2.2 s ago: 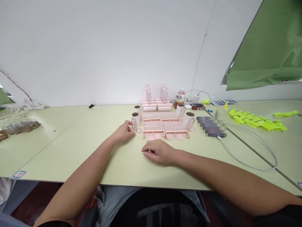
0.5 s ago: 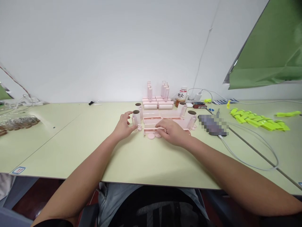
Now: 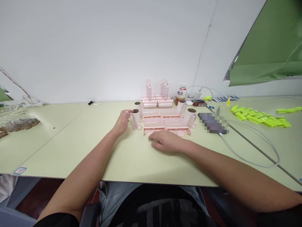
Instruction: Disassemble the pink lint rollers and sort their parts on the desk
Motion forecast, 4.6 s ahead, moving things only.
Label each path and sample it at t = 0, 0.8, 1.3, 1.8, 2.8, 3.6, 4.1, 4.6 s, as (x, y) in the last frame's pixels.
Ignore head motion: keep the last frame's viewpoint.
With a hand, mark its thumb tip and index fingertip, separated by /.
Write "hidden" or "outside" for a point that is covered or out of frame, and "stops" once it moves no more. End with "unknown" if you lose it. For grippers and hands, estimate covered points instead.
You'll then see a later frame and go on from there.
white adhesive roll: (136, 117) (130, 117) (114, 114) (134, 141) (140, 137) (135, 134) (140, 128) (138, 124)
round pink end cap: hidden hidden hidden (154, 143) (148, 135) (137, 122) (130, 120) hidden
left hand: (127, 111)/(133, 112) (123, 109)/(128, 114) (118, 109)/(109, 104) (142, 141)/(143, 134) (147, 143)/(145, 135) (140, 126)/(138, 122) (132, 119)/(126, 126) (128, 116)/(123, 124)
right hand: (153, 144)/(148, 141) (153, 150)/(152, 150) (155, 148)/(157, 150) (154, 146)/(155, 145) (149, 139)/(149, 137) (161, 134)/(157, 134) (155, 144)/(151, 141) (154, 144)/(156, 143)

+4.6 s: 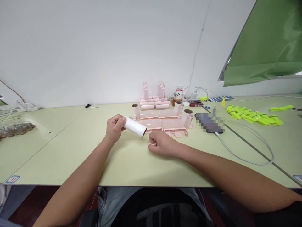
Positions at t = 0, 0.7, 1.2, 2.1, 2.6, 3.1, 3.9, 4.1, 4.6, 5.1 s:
white adhesive roll: (135, 127) (140, 125) (144, 133) (136, 127) (132, 124) (134, 126) (141, 135) (140, 136) (139, 138) (139, 142)
round pink end cap: (153, 144) (153, 128) (153, 127) (138, 116) (133, 111) (137, 115) (147, 125) (146, 125) (147, 129) (148, 136)
pink roller frame: (152, 130) (152, 130) (152, 130) (151, 131) (147, 135) (149, 155) (147, 148) (145, 147) (143, 148) (143, 150)
left hand: (125, 119)/(120, 127) (130, 120)/(126, 126) (145, 142)/(146, 131) (140, 132)/(135, 113) (137, 127)/(130, 109) (139, 129)/(135, 114) (144, 137)/(147, 124) (142, 139)/(147, 124) (139, 142)/(147, 126) (142, 145)/(150, 137)
right hand: (152, 146)/(154, 145) (152, 131)/(155, 134) (154, 129)/(156, 130) (163, 128)/(160, 130) (158, 139)/(155, 138) (154, 139)/(153, 137) (149, 130)/(152, 135) (148, 133)/(150, 134) (148, 137)/(148, 135) (146, 134)/(150, 139)

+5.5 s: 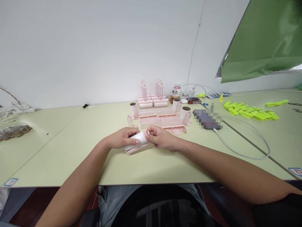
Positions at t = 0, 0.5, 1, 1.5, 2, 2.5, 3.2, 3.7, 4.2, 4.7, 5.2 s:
white adhesive roll: (137, 140) (136, 139) (135, 138) (139, 139) (158, 146) (160, 142) (161, 139) (160, 141) (161, 141) (163, 137) (165, 148)
pink roller frame: (140, 148) (139, 146) (137, 145) (144, 144) (151, 142) (152, 140) (154, 138) (153, 140) (153, 141) (154, 135) (160, 138)
pink roller handle: (130, 121) (130, 121) (130, 121) (130, 121) (130, 122) (138, 130) (142, 135) (141, 136) (143, 137) (143, 131) (146, 128)
left hand: (141, 143)/(138, 142) (141, 141)/(139, 141) (139, 141)/(138, 139) (141, 133)/(141, 140) (133, 124)/(130, 122) (141, 134)/(138, 129) (142, 136)/(142, 134) (145, 139)/(143, 137) (147, 140)/(145, 136) (139, 128)/(138, 122) (136, 124)/(133, 128)
right hand: (144, 134)/(148, 136) (144, 134)/(148, 135) (146, 141)/(142, 131) (145, 146)/(142, 126) (155, 126)/(151, 131) (152, 123)/(152, 122) (153, 121)/(156, 123) (151, 122)/(154, 125) (152, 120)/(155, 124) (152, 126)/(144, 128) (151, 131)/(142, 129)

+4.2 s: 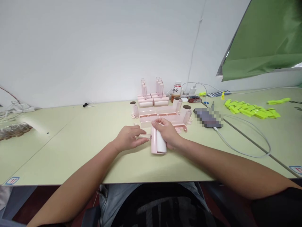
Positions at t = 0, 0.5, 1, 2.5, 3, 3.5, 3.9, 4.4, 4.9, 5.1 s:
white adhesive roll: (161, 140) (163, 136) (165, 146) hidden (170, 144) (147, 124) (142, 120) (136, 120) (118, 92) (124, 96)
pink roller frame: (154, 139) (154, 134) (160, 137) (189, 159) (177, 138) (154, 123) (148, 119) (142, 120) (116, 86) (121, 92)
pink roller handle: (143, 136) (143, 129) (147, 127) (152, 138) (169, 114) (170, 114) (166, 115) (157, 113) (118, 73) (121, 83)
translucent pink roller cover: (146, 120) (146, 120) (146, 120) (146, 120) (152, 122) (137, 119) (137, 120) (134, 120) (117, 93) (123, 96)
left hand: (147, 139)/(145, 135) (139, 127)/(138, 120) (136, 123)/(134, 127) (147, 132)/(145, 140) (149, 130)/(150, 120) (138, 116)/(138, 115) (138, 116)/(141, 116) (136, 115)/(142, 117) (123, 113)/(128, 115) (141, 122)/(142, 125)
right hand: (152, 119)/(155, 122) (152, 124)/(144, 127) (151, 129)/(143, 128) (151, 148)/(155, 147) (163, 104)/(163, 117) (167, 109)/(167, 111) (162, 115)/(163, 113) (157, 116)/(158, 105) (116, 66)/(120, 64) (119, 79)/(122, 77)

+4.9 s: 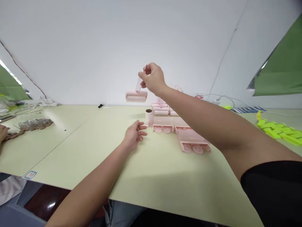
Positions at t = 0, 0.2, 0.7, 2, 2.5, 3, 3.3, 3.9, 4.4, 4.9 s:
white adhesive roll: (136, 99) (139, 102) (140, 107) (143, 107) stops
pink roller frame: (136, 94) (139, 99) (140, 105) (143, 104) stops
pink roller handle: (140, 81) (139, 90) (139, 96) (142, 95) stops
translucent pink roller cover: (136, 100) (139, 103) (140, 108) (143, 108) stops
white adhesive roll: (223, 136) (223, 136) (223, 136) (223, 136) (215, 132) hidden (166, 133) (168, 141) (175, 149) (174, 149)
round pink end cap: hidden hidden hidden (186, 148) (186, 148) (186, 148) (187, 150) (189, 153) (182, 138) (176, 140)
left hand: (138, 121)/(143, 123) (157, 133)/(158, 136) (166, 145)/(167, 147) unknown
right hand: (139, 73)/(143, 72) (137, 85)/(140, 83) (137, 94)/(139, 91) (210, 122)/(209, 126) (204, 122)/(207, 124) (213, 109)/(208, 111) (179, 150)/(180, 152) (191, 158)/(195, 162) (182, 138)/(182, 136) (178, 142)/(184, 147)

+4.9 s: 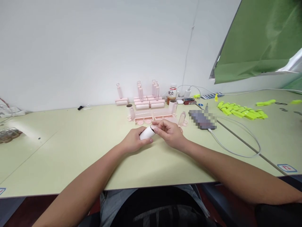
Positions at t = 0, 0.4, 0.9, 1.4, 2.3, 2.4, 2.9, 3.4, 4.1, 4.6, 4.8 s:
white adhesive roll: (147, 133) (147, 133) (147, 132) (144, 129) (139, 135) (140, 135) (137, 132) (137, 127) (146, 128) (148, 132) (147, 131)
round pink end cap: (153, 128) (153, 128) (152, 127) (148, 123) (139, 123) (139, 123) (136, 121) (129, 120) hidden hidden hidden
round pink end cap: hidden hidden hidden hidden hidden hidden hidden (155, 139) (157, 126) (153, 127) (151, 125)
left hand: (153, 140)/(150, 134) (153, 140)/(150, 134) (152, 139)/(150, 134) (150, 135)/(146, 132) (146, 130)/(140, 123) (146, 130)/(140, 123) (143, 125)/(136, 122) (137, 119)/(135, 120) (145, 126)/(142, 127) (153, 140)/(153, 129) (152, 137)/(151, 127)
right hand: (154, 129)/(160, 132) (154, 131)/(159, 133) (154, 132)/(156, 130) (166, 121)/(162, 119) (171, 141)/(169, 139) (171, 142)/(170, 140) (169, 146)/(170, 144) (157, 143)/(163, 143) (157, 128)/(161, 129) (154, 133)/(154, 130) (159, 127)/(159, 121)

